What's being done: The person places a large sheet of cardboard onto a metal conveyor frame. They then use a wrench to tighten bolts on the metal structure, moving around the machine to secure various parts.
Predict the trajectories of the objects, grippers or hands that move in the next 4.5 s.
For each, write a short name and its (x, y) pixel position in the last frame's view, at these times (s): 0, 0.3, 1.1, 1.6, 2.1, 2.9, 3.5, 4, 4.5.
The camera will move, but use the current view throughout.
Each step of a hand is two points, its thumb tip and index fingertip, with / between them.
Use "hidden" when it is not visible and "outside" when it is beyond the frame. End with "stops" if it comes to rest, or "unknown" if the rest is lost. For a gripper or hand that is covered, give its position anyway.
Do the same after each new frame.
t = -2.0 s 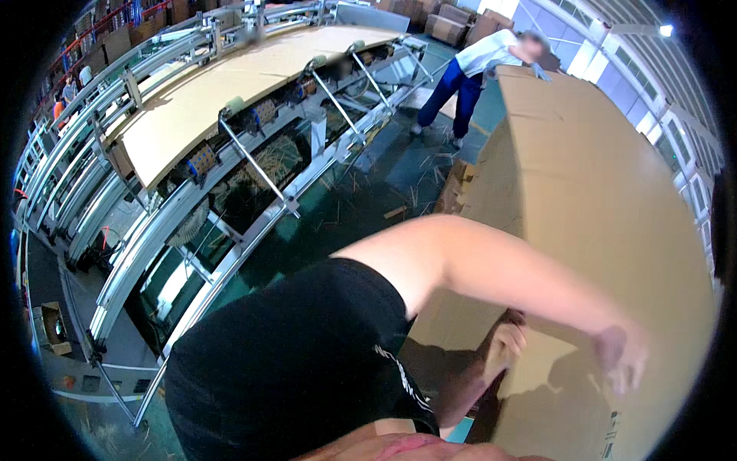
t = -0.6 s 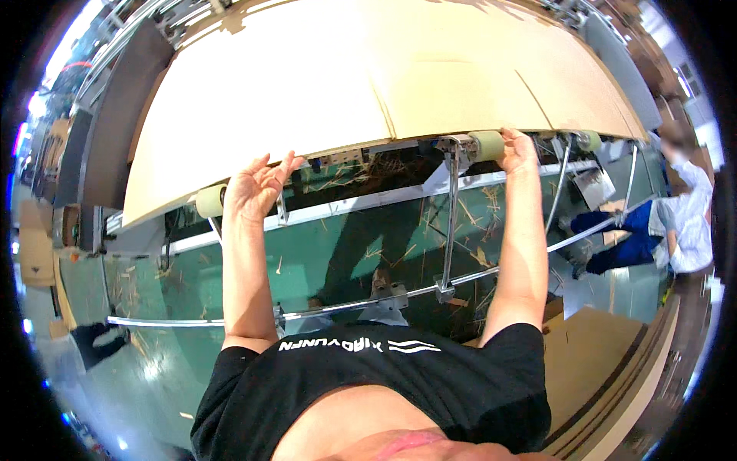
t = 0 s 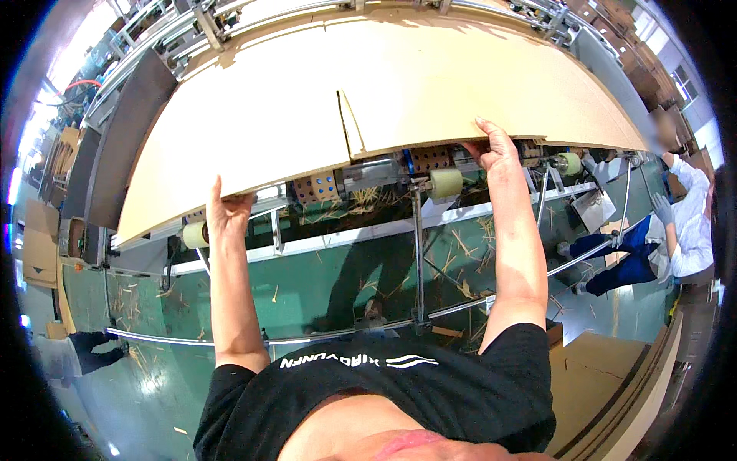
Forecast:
large slotted cardboard sheets: (386, 86) (389, 61) (399, 103) (382, 114) (381, 117) (359, 113) (359, 113) (357, 114) (352, 86)
left hand: (214, 176)/(225, 173) (186, 149)/(188, 144) (194, 227)/(198, 209) (209, 231)/(214, 219) (207, 228)/(214, 216) (210, 232)/(215, 217) (209, 232)/(216, 219) (209, 232)/(215, 219) (169, 194)/(177, 183)
right hand: (476, 115)/(480, 115) (517, 90)/(518, 92) (512, 165)/(512, 168) (503, 177)/(500, 175) (503, 174)/(498, 173) (507, 175)/(502, 173) (506, 176)/(502, 174) (506, 177)/(500, 174) (535, 129)/(531, 129)

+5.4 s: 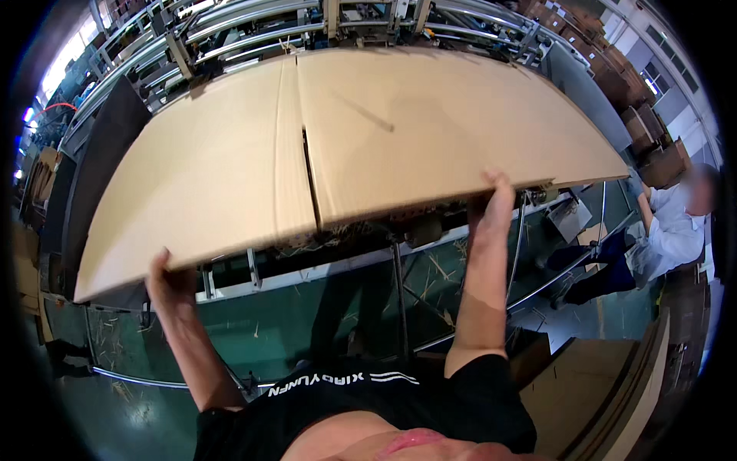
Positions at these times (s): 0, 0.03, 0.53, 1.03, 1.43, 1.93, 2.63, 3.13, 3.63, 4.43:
large slotted cardboard sheets: (363, 133) (362, 127) (364, 131) (321, 112) (338, 135) (351, 146) (361, 144) (302, 172) (304, 159) (161, 215)
left hand: (165, 255)/(169, 238) (155, 249)/(161, 233) (170, 246)/(171, 232) (131, 210)/(140, 208) (182, 232)/(181, 229) (216, 250)/(216, 244) (235, 285)/(241, 271) (140, 294)/(133, 285) (128, 266)/(127, 274) (150, 367)/(148, 362)
right hand: (489, 175)/(485, 165) (494, 164)/(488, 155) (486, 169)/(479, 162) (522, 119)/(521, 120) (477, 163)/(475, 159) (445, 190)/(449, 185) (450, 196)/(466, 192) (407, 314)/(440, 300) (352, 350)/(365, 335) (237, 349)/(235, 333)

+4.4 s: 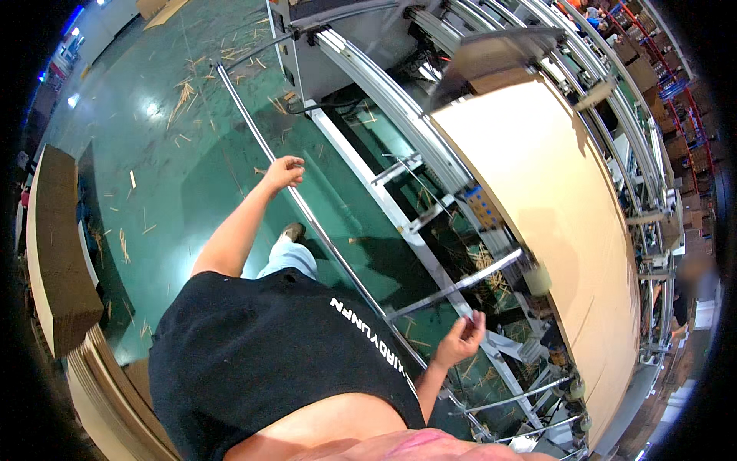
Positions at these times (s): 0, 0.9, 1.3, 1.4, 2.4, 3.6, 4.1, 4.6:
metal hex wrench: hidden hidden hidden hidden hidden (243, 66) (242, 45) (250, 45)
left hand: (302, 170)/(303, 163) (281, 16)/(284, 10) outside outside outside (268, 30)/(278, 25) (256, 44)/(262, 43) (258, 39)/(262, 39)
right hand: (464, 321)/(480, 313) (332, 142)/(341, 133) (328, 51)/(334, 47) (333, 4)/(337, 1) outside (257, 62)/(263, 62) (261, 41)/(248, 50) (261, 47)/(250, 53)

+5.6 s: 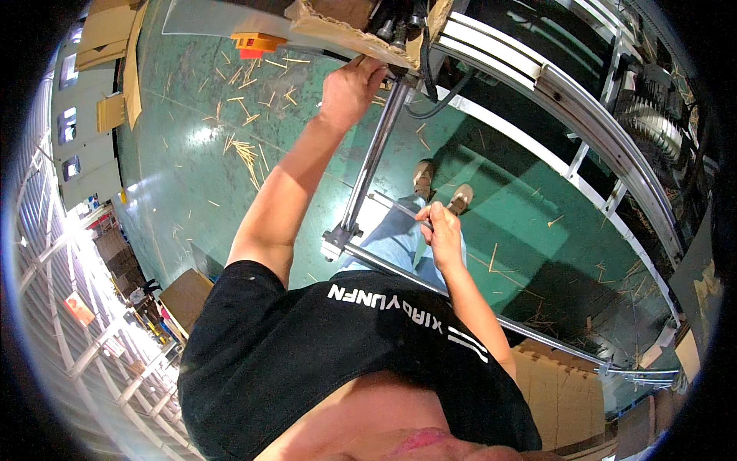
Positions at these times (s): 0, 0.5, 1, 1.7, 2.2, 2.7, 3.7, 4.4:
metal hex wrench: (403, 210) (402, 215) (459, 233) (486, 257) (319, 265) (474, 360) (559, 422) (614, 417)
left hand: (383, 75)/(381, 67) (393, 83)/(384, 75) (398, 61)/(400, 51) (399, 77)/(391, 53) (301, 205)/(311, 196) (426, 304)/(442, 304) (588, 413)/(595, 414) (630, 399)/(631, 397)
right hand: (436, 203)/(418, 220) (433, 213)/(417, 224) (484, 238)/(470, 243) (508, 281)/(497, 282) (329, 263)/(343, 237) (431, 353)/(442, 360) (562, 414)/(561, 417) (614, 413)/(614, 415)

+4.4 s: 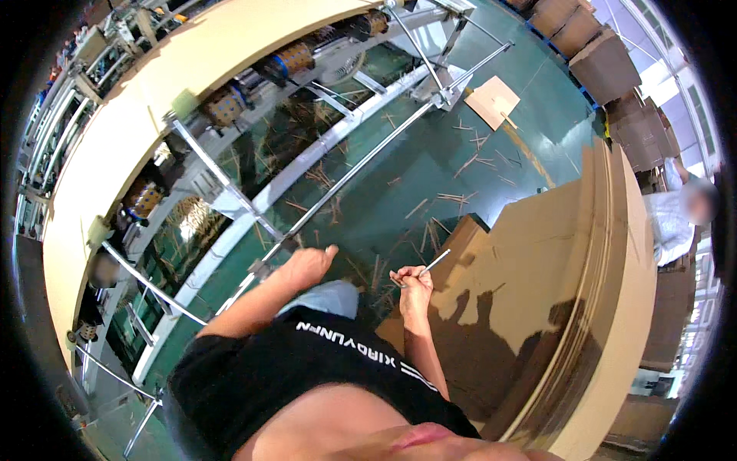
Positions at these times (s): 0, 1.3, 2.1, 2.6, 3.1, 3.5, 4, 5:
metal hex wrench: (432, 264) (515, 61) hidden hidden hidden hidden hidden hidden
steel support rail with roller arms: (282, 242) (282, 242) (477, 15) (475, 38) (451, 31) (466, 41) (426, 104) (424, 106)
left hand: (325, 264)/(328, 255) (475, 25)/(471, 25) (461, 13)/(459, 13) (464, 12)/(461, 12) (462, 17)/(460, 17) (461, 18)/(457, 16) (452, 86)/(452, 94) (456, 89)/(456, 93)
right hand: (404, 279)/(413, 276) (506, 62)/(511, 64) (500, 54)/(501, 55) (501, 57)/(501, 58) (497, 64)/(497, 67) (490, 53)/(490, 56) (486, 54)/(487, 58) (484, 52)/(485, 58)

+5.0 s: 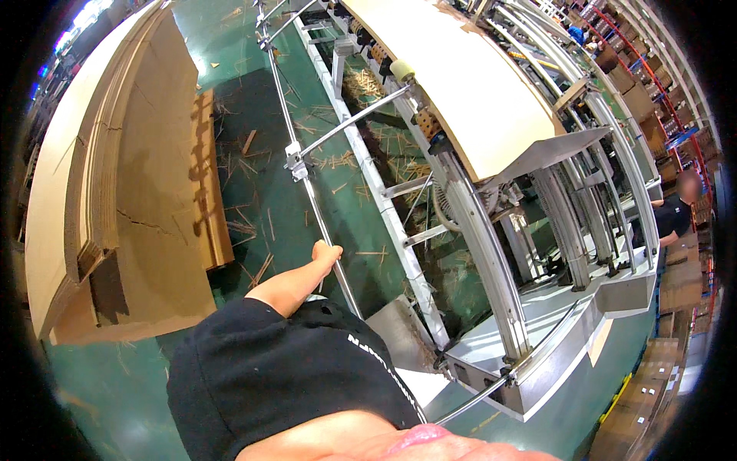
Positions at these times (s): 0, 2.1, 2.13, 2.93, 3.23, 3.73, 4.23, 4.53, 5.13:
large slotted cardboard sheets: (449, 63) (449, 63) (449, 63) (390, 2) outside (379, 4) (390, 11) stops
metal hex wrench: hidden (368, 50) (369, 48) (381, 18) (378, 20) (367, 28) (331, 126) (359, 159) (353, 142)
steel support rail with roller arms: (276, 75) (264, 31) (265, 28) (269, 2) (269, 2) (269, 2) (271, 28) (273, 34) (271, 41)
left hand: (338, 251)/(333, 251) (271, 61)/(269, 67) (271, 61)/(269, 67) outside outside outside outside/(342, 1) outside (315, 112)/(328, 111)
right hand: (405, 361)/(393, 358) (364, 44)/(362, 50) (367, 42)/(366, 49) (381, 17)/(379, 24) (377, 21)/(373, 25) (366, 28)/(365, 31) (336, 122)/(338, 131) (357, 157)/(355, 168) (356, 145)/(354, 157)

